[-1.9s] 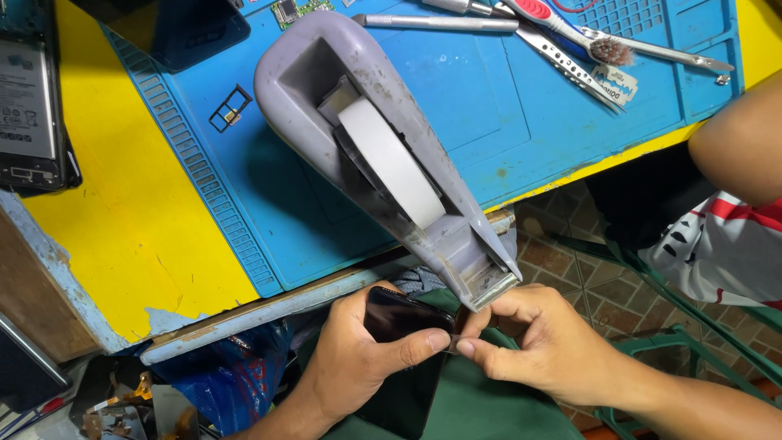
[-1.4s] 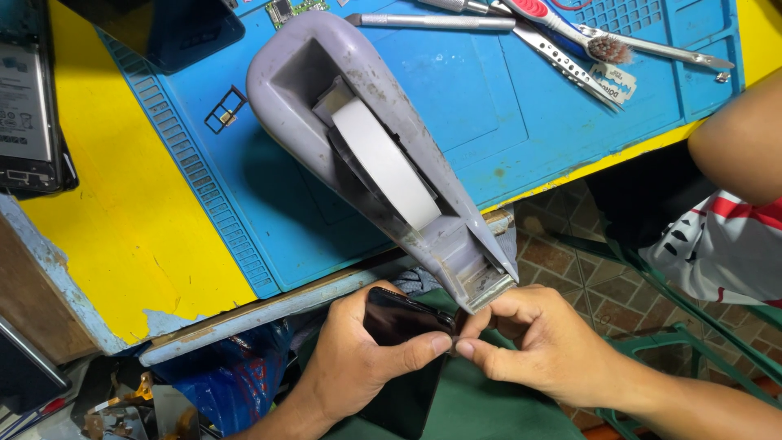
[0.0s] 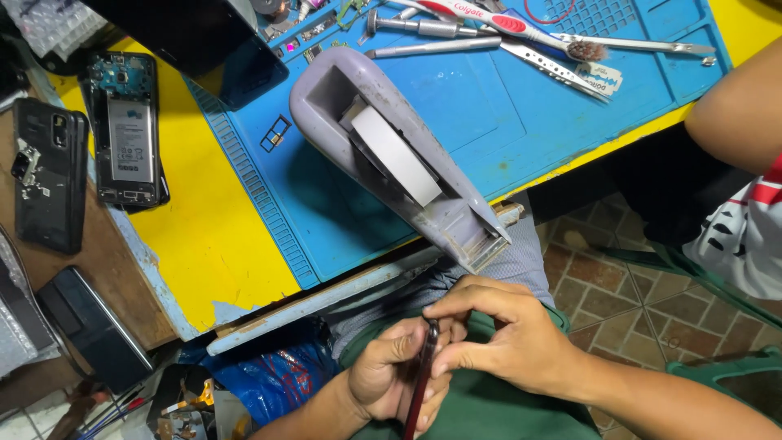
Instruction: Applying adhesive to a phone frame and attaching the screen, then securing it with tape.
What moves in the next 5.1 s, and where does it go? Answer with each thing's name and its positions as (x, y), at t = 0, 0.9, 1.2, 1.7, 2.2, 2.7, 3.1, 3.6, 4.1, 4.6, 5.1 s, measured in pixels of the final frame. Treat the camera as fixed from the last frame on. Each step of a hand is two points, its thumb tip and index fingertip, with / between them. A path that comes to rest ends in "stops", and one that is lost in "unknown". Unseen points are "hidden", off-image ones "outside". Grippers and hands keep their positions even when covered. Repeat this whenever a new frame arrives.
black smartphone with red frame: (419, 381) (394, 323) (394, 322) (401, 321) (407, 322) (405, 328) (400, 334) (399, 331) (397, 332) (403, 340) (414, 352)
piece of clear tape: hidden hidden hidden (494, 265) (506, 270) (484, 307) (438, 336) (437, 334) (438, 337) (435, 344) hidden
left hand: (422, 330)/(440, 357) (368, 286)/(388, 281) (393, 300)/(397, 262) (402, 302)/(404, 259) (414, 306)/(414, 270) (422, 322)/(419, 284) (417, 328)/(415, 292) (420, 330)/(413, 294) (419, 323)/(414, 289) (400, 313)/(416, 293) (399, 304)/(425, 325)
right hand: (432, 363)/(428, 316) (488, 279)/(474, 250) (480, 269)/(485, 267) (501, 278)/(501, 279) (513, 277)/(509, 277) (488, 306)/(495, 316) (445, 338)/(461, 339) (443, 338)/(452, 341) (444, 340)/(453, 342) (443, 342)/(448, 343) (415, 336)/(427, 344)

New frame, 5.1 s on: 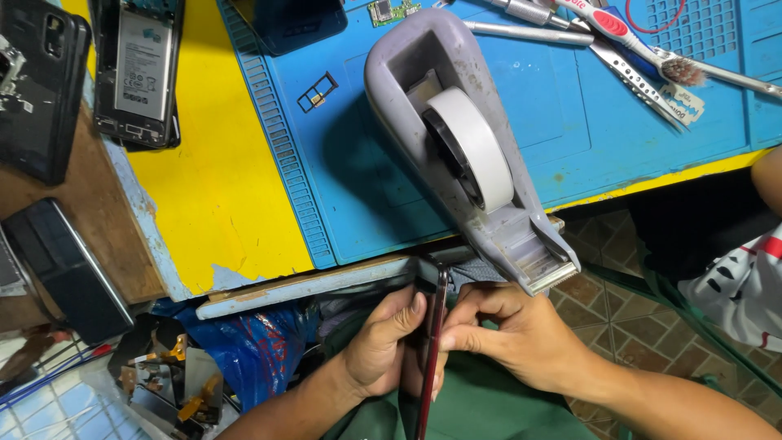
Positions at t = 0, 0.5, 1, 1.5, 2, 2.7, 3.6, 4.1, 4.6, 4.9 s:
black smartphone with red frame: (430, 351) (423, 360) (415, 310) (415, 302) stops
piece of clear tape: hidden hidden hidden hidden (563, 290) (563, 286) (438, 357) stops
left hand: (422, 299)/(443, 324) (425, 317)/(451, 339) (406, 299)/(425, 279) (406, 301)/(425, 300) (408, 299)/(421, 286) (429, 333)/(432, 292) (422, 350)/(423, 291) (425, 354)/(422, 294) (429, 339)/(424, 295) (421, 358)/(422, 293)
right hand: (440, 338)/(450, 347) (440, 345)/(472, 341) (570, 305)/(548, 238) (548, 285)/(554, 283) (573, 304)/(572, 307) (569, 284)/(567, 277) (443, 360)/(454, 364) stops

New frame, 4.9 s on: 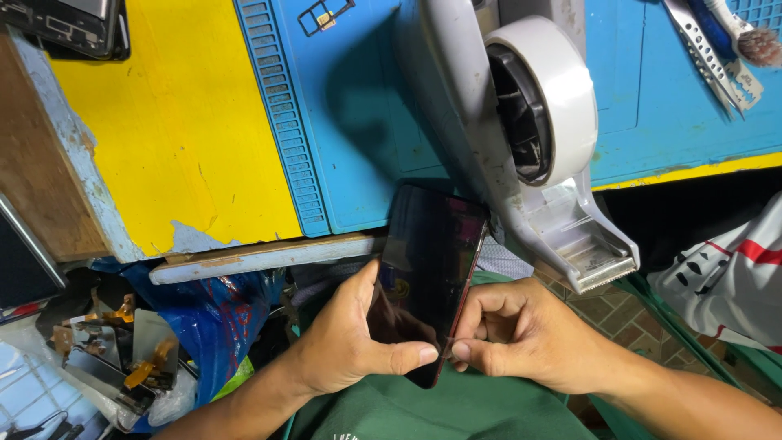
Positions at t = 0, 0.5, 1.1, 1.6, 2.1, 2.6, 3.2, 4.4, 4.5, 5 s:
black smartphone with red frame: (426, 284) (421, 290) (377, 294) (394, 328) (404, 272) (446, 307) (451, 294) (447, 309) (442, 311) (435, 314)
piece of clear tape: hidden hidden hidden hidden hidden hidden hidden (597, 277) (562, 316) (472, 355)
left hand: (433, 351)/(429, 274) (410, 287)/(431, 277) (368, 278)/(405, 276) (385, 342)/(395, 305) (365, 284)/(375, 227) (451, 302)/(462, 265) (464, 298)/(461, 224) (475, 339)/(470, 266) (469, 339)/(463, 264) (456, 346)/(447, 278)
right hand: (452, 352)/(465, 356) (445, 352)/(446, 357) (385, 354)/(402, 325) (473, 300)/(419, 295) (444, 350)/(472, 314) (614, 309)/(605, 231) (609, 291)/(617, 290) (603, 283)/(597, 285) (570, 315)/(568, 322) (479, 360)/(489, 367)

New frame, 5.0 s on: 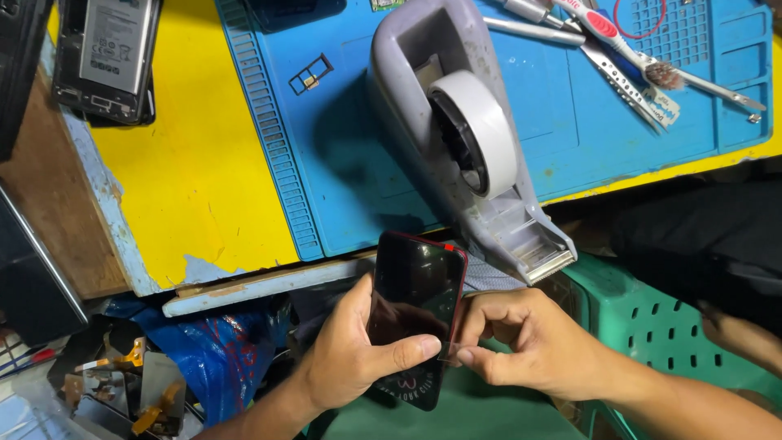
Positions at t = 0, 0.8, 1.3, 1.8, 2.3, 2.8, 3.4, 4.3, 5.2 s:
black smartphone with red frame: (415, 319) (413, 317) (413, 333) (415, 346) (400, 291) (395, 274) (400, 269) (394, 277) (396, 276)
piece of clear tape: (450, 353) (445, 349) (432, 352) hidden hidden hidden hidden hidden hidden
piece of clear tape: hidden hidden hidden hidden hidden hidden (552, 265) (561, 274) (420, 355)
left hand: (434, 344)/(426, 288) (433, 346)/(423, 288) (414, 305)/(434, 291) (410, 308)/(437, 315) (401, 312)/(416, 273) (396, 307)/(404, 272) (390, 298)/(402, 287) (413, 344)/(405, 301) (406, 341)/(396, 299)
right hand: (456, 357)/(466, 363) (450, 354)/(457, 362) (438, 355)/(439, 357) (420, 374)/(449, 347) (590, 310)/(604, 280) (550, 280)/(544, 261) (563, 273)/(561, 268) (562, 286)/(558, 291) (426, 354)/(440, 362)

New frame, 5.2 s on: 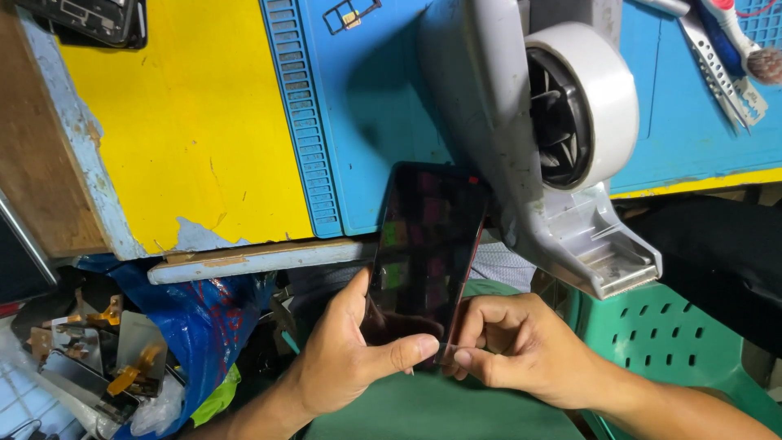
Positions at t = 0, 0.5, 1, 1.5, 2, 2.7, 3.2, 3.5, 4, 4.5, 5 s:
black smartphone with red frame: (426, 265) (426, 264) (428, 264) (426, 269) (411, 277) (393, 281) (455, 323) (463, 343) (463, 350) (469, 340) (459, 338)
piece of clear tape: (447, 356) (447, 353) (451, 353) (447, 358) (422, 369) hidden hidden hidden hidden hidden hidden
left hand: (436, 341)/(422, 290) (439, 345)/(423, 271) (443, 343)/(426, 278) (430, 311)/(422, 286) (399, 306)/(418, 299) (381, 310)/(417, 289) (422, 317)/(432, 294) (453, 312)/(454, 303) (491, 315)/(446, 327) (484, 301)/(466, 318) (476, 301)/(454, 318)
right hand: (454, 356)/(468, 365) (453, 353)/(465, 363) (459, 355)/(470, 361) (458, 362)/(469, 366) (431, 373)/(425, 374) (409, 306)/(412, 291) (458, 345)/(463, 281) (501, 383)/(507, 344) (648, 318)/(624, 231) (655, 304)/(635, 271) (642, 285)/(646, 285)

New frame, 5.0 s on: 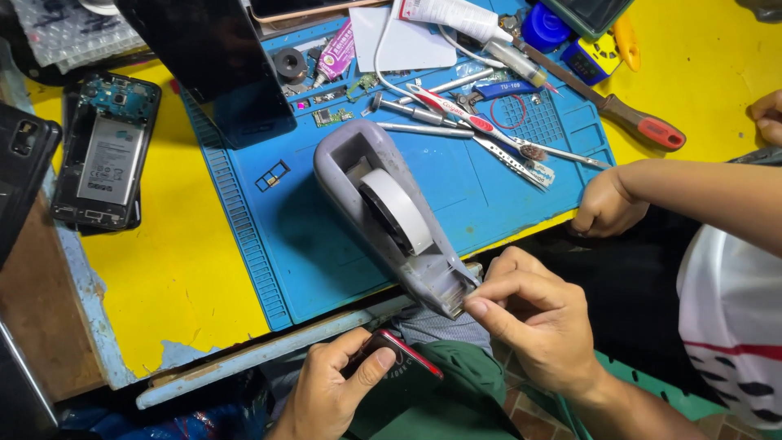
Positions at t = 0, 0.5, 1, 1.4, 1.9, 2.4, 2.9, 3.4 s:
black smartphone with red frame: (389, 385) (388, 388) (380, 402) (377, 420) (381, 413) (382, 414) (382, 419) (383, 432)
piece of clear tape: (463, 299) (476, 317) (488, 308) (433, 412) (426, 409) (428, 405) (426, 403) hidden
left hand: (391, 350)/(386, 371) (396, 357)/(396, 371) (408, 374)/(390, 394) (412, 400)/(375, 413) (421, 417)/(377, 413) (419, 399)/(370, 410) (415, 394)/(360, 403) (397, 415)/(386, 416)
right hand: (468, 305)/(471, 304) (484, 324)/(482, 326) (488, 314)/(488, 320) (439, 414)/(449, 410) (444, 413)/(443, 412) (442, 413)/(442, 407) (435, 408)/(434, 408) (406, 397)/(414, 396)

